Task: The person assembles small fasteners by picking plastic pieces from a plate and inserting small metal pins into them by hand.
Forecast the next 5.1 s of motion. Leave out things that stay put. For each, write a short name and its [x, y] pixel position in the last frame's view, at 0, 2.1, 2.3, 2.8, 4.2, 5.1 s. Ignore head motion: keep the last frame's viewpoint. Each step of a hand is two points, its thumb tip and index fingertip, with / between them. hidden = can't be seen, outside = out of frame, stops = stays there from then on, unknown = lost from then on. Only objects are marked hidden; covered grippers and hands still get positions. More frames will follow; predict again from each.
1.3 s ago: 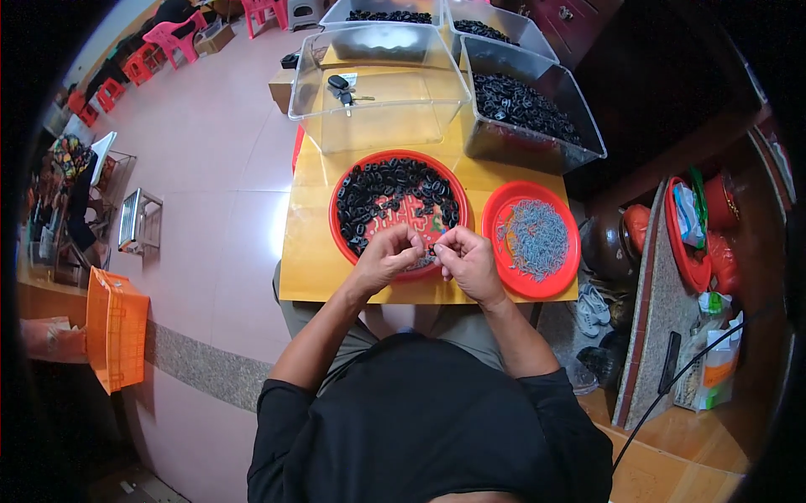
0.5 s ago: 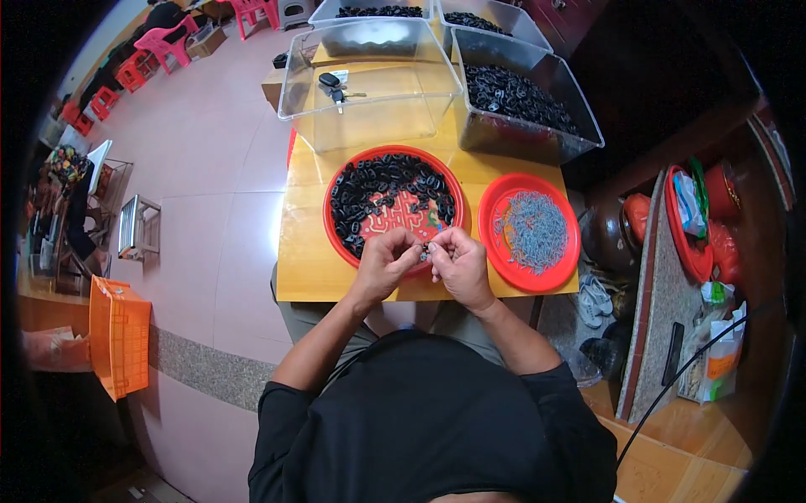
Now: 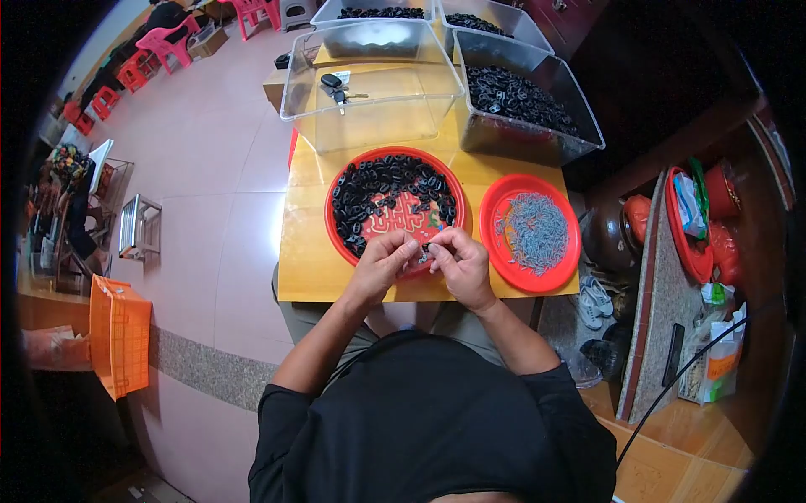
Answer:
small black plastic fastener piece: [424, 249] [425, 214] [397, 228] [394, 236] [407, 245] [405, 243]
left hand: [416, 243]/[417, 253] [422, 218]/[427, 211] [401, 227]/[407, 216] [385, 232]/[399, 227] [402, 247]/[404, 236] [396, 243]/[400, 235]
right hand: [435, 244]/[432, 246] [475, 233]/[473, 239] [455, 234]/[453, 239] [448, 236]/[446, 242] [420, 241]/[424, 244] [425, 244]/[429, 245]

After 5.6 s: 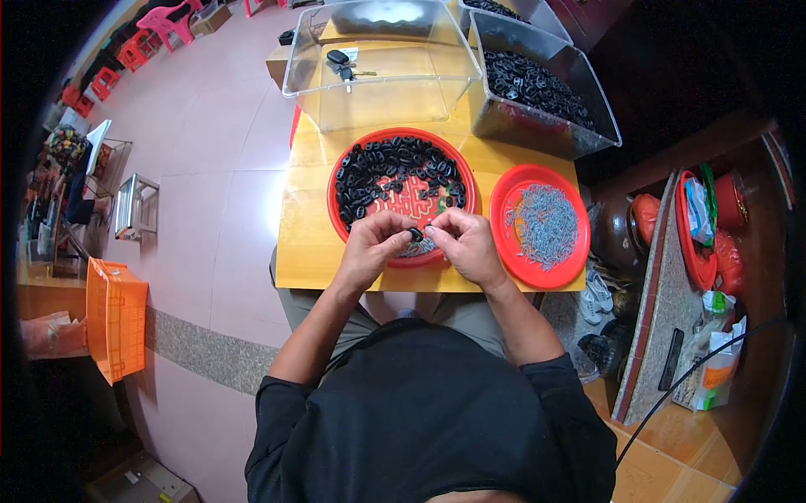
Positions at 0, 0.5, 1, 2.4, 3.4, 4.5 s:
left hand: [409, 235]/[412, 225] [411, 238]/[411, 233] [415, 242]/[414, 241] [408, 235]/[408, 241] [414, 238]/[422, 240] [419, 244]/[418, 246]
right hand: [429, 230]/[431, 231] [430, 228]/[433, 232] [426, 239]/[433, 244] [422, 250]/[416, 228] [429, 251]/[430, 234] [432, 254]/[434, 234]

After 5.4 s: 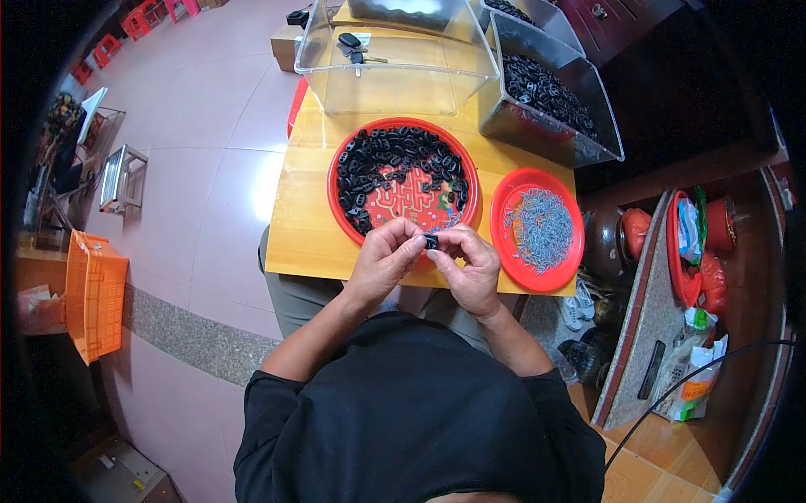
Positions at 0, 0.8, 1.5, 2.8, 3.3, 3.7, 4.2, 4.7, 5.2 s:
left hand: [422, 236]/[421, 243] [429, 241]/[421, 252] [432, 248]/[426, 255] [414, 244]/[411, 249] [409, 236]/[407, 240] [410, 243]/[409, 239] [411, 243]/[410, 243] [419, 252]/[414, 254] [424, 257]/[414, 255]
right hand: [430, 253]/[436, 233] [427, 260]/[437, 240] [429, 261]/[438, 238] [462, 258]/[467, 241] [464, 256]/[468, 253] [467, 245]/[470, 244] [480, 263]/[484, 258] [450, 255]/[448, 249] [442, 264]/[447, 262]

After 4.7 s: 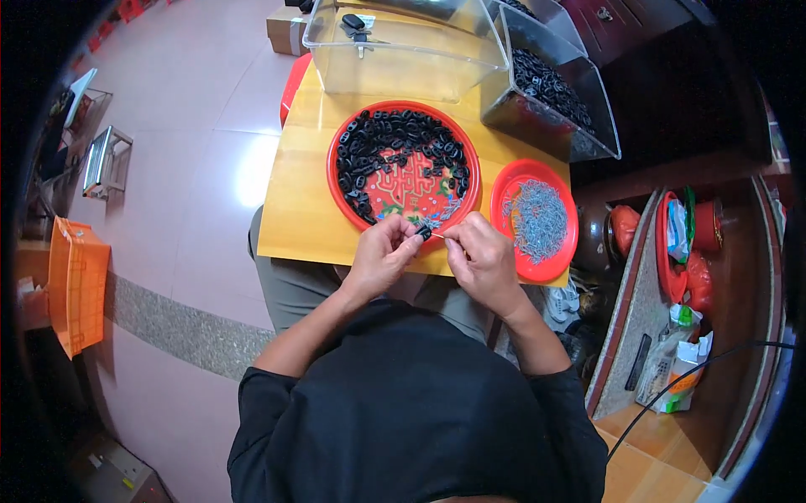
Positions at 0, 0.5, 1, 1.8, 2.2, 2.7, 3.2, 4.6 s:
small black plastic fastener piece: [423, 233] [428, 235] [429, 234] [434, 240] [433, 235] [435, 230] [438, 238] [441, 248]
thin metal pin: [438, 235] [436, 239] [439, 240] hidden hidden [445, 237] [460, 249] [446, 242]
left hand: [421, 237]/[416, 240] [425, 242]/[415, 241] [425, 239]/[415, 240] [430, 246]/[419, 242] [430, 243]/[420, 239] [433, 235]/[426, 238] [431, 236]/[429, 239] [439, 247]/[432, 250]
right hand: [454, 241]/[453, 235] [445, 251]/[451, 248] [450, 253]/[455, 248] [449, 256]/[453, 253] [446, 255]/[451, 251] [456, 249]/[459, 241] [461, 249]/[452, 241] [450, 242]/[451, 244]

